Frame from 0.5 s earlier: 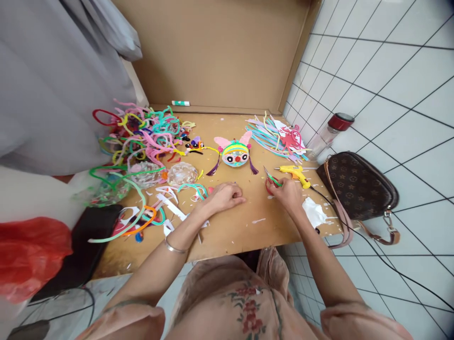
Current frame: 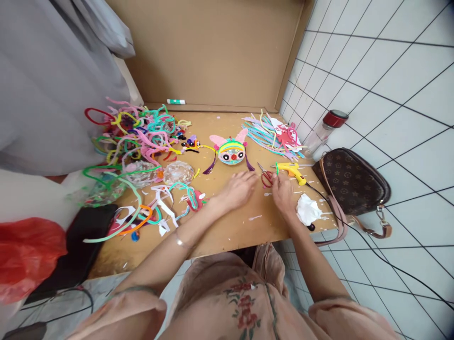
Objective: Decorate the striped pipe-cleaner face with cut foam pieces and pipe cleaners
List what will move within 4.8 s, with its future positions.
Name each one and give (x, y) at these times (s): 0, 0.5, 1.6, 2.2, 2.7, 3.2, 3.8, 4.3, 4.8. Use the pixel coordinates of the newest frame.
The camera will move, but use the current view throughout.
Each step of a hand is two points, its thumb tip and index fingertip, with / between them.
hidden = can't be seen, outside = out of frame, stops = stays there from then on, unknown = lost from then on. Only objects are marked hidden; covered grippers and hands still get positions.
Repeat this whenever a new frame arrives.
short green pipe cleaner: (277, 171) (280, 172) (230, 155) (221, 163) (216, 157) (228, 164) (234, 161) (232, 163) (229, 165)
left hand: (250, 187)/(255, 178) (267, 204)/(265, 186) (234, 157)/(231, 160) (219, 155)/(218, 160) (214, 155)/(215, 157) (220, 158)/(220, 159) (228, 161)/(231, 162) (232, 164)/(233, 165) (228, 162)/(227, 165)
right hand: (276, 174)/(270, 177) (276, 176)/(268, 178) (232, 158)/(234, 167) (224, 163)/(229, 178) (241, 159)/(236, 164) (235, 168)/(235, 173) (240, 165)/(243, 153) (236, 167)/(233, 171) (232, 167)/(231, 173)

